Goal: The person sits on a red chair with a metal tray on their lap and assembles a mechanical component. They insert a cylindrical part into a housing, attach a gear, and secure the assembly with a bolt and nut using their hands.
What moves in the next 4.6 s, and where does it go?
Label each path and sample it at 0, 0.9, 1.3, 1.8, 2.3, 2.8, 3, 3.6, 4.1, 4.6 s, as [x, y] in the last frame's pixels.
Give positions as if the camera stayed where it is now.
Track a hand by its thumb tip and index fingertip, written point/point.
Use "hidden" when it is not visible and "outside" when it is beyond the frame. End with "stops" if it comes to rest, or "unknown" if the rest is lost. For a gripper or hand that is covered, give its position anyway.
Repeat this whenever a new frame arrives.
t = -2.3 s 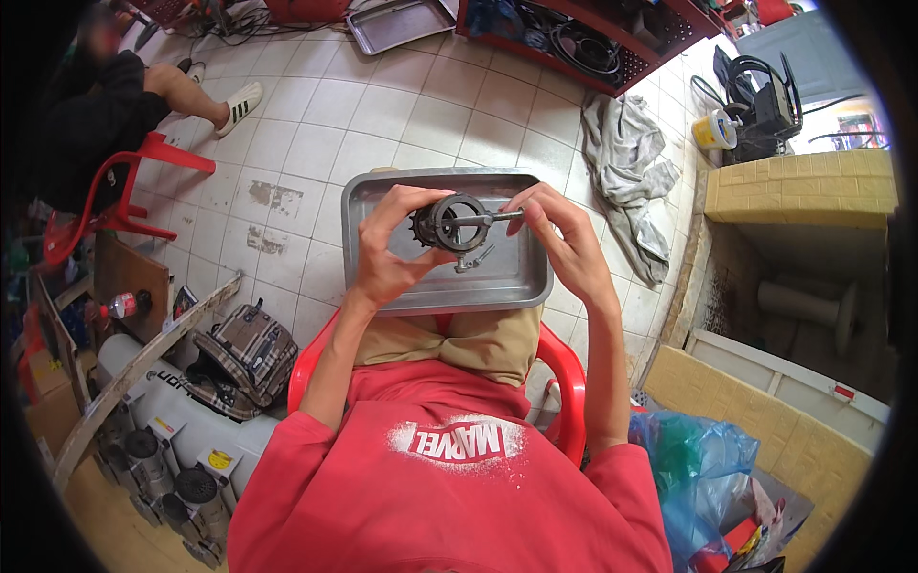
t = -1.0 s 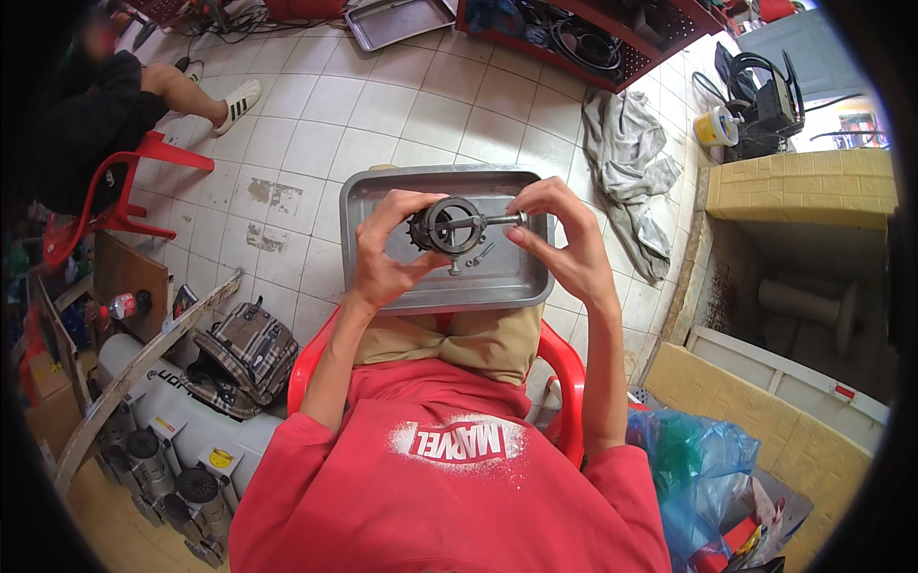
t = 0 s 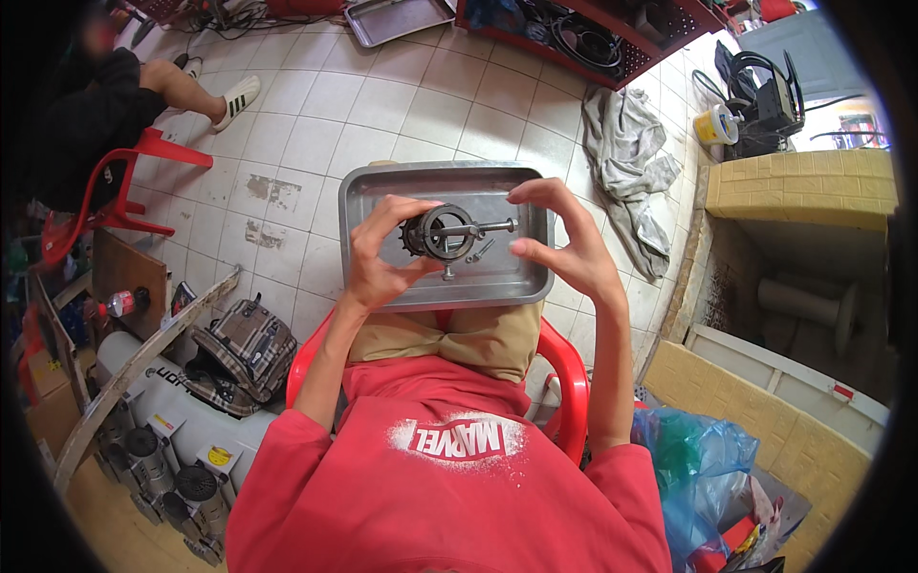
black cylindrical housing with shaft and gear: [443, 233] [447, 237] [432, 231] [412, 217] [430, 225] [439, 230] [433, 235] [448, 244] [454, 247] [458, 221]
long silver bolt: [496, 226] [495, 231] [506, 218] [472, 230] [471, 215] [471, 215] hidden hidden hidden hidden
silver bolt with nut: [448, 271] [449, 274] [439, 266] [406, 224] [457, 246] [462, 244] [467, 243] [483, 239] [494, 241] [490, 235]
left hand: [440, 258]/[435, 206] [441, 266]/[438, 213] [436, 258]/[423, 208] [426, 233]/[412, 199] [455, 248]/[417, 208] [467, 259]/[443, 212] [467, 272]/[466, 230] [478, 272]/[455, 224] [470, 264]/[448, 219] [484, 251]/[474, 209]
right hand: [513, 226]/[514, 217] [493, 237]/[494, 236] [504, 222]/[508, 218] [479, 234]/[480, 223] [456, 256]/[468, 251] [456, 249]/[475, 253] [455, 253]/[473, 253] [479, 249]/[491, 242] [490, 246]/[492, 237] [503, 212]/[493, 229]

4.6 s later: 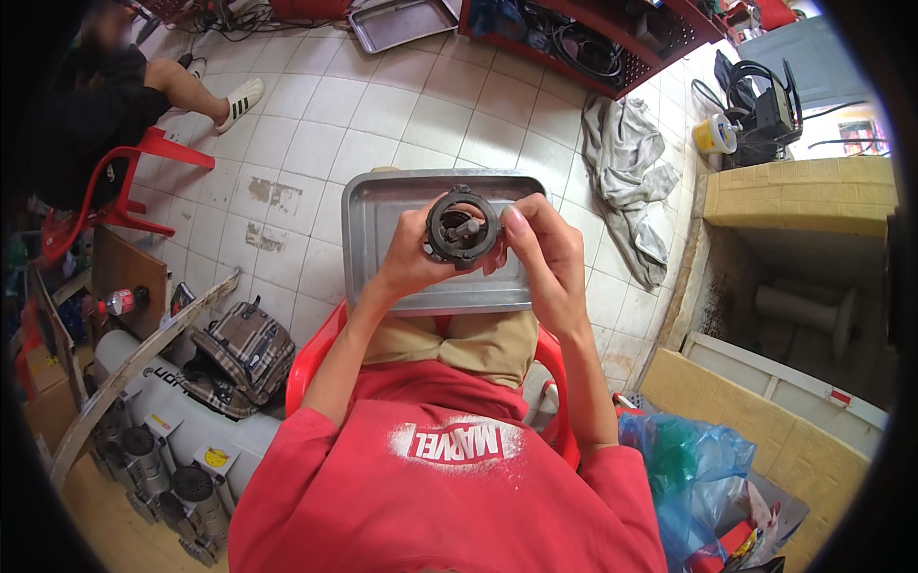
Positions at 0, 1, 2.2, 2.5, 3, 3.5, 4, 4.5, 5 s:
black cylindrical housing with shaft and gear: [460, 228] [444, 229] [439, 244] [439, 242] [440, 241] [445, 233] [440, 238] stops
silver bolt with nut: [492, 241] [483, 229] [473, 241] [474, 240] [475, 239] [480, 233] [471, 230] stops
left hand: [485, 257]/[476, 216] [474, 249]/[460, 228] [461, 254]/[449, 238] [463, 255]/[450, 238] [465, 255]/[453, 238] [476, 263]/[463, 242] [491, 276]/[478, 251] [484, 269]/[464, 253] [481, 269]/[463, 254]
right hand: [505, 219]/[495, 236] [484, 232]/[494, 218] [478, 242]/[486, 237] [478, 241]/[486, 237] [479, 239]/[485, 234] [490, 233]/[490, 226] [476, 228]/[483, 226] [471, 233]/[480, 231] [468, 240]/[479, 233]

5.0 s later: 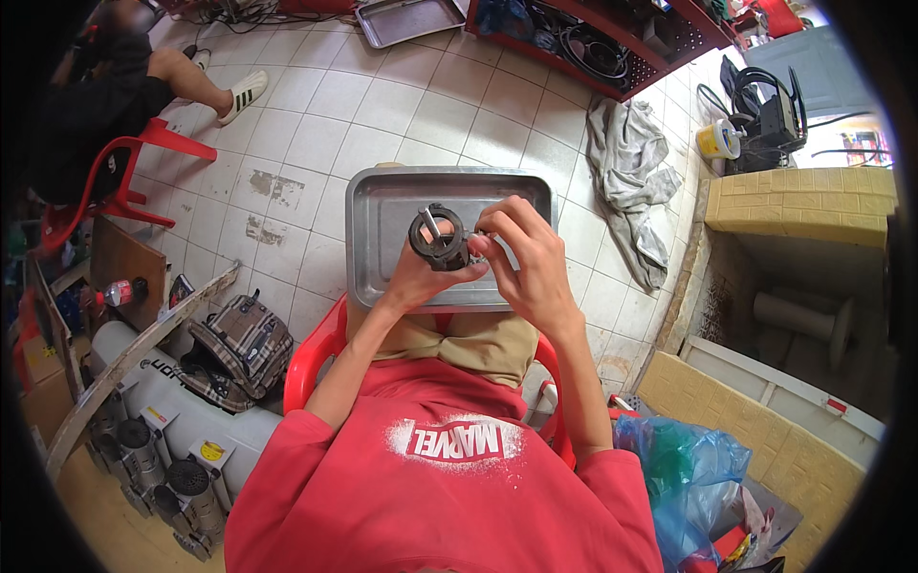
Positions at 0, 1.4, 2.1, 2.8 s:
black cylindrical housing with shaft and gear: [439, 238] [455, 232] [459, 235] [468, 243]
silver bolt with nut: [472, 233] [484, 220] [490, 223] hidden
right hand: [473, 239]/[485, 232] [496, 218]/[501, 218] [491, 224]/[491, 225] [498, 237]/[499, 227]

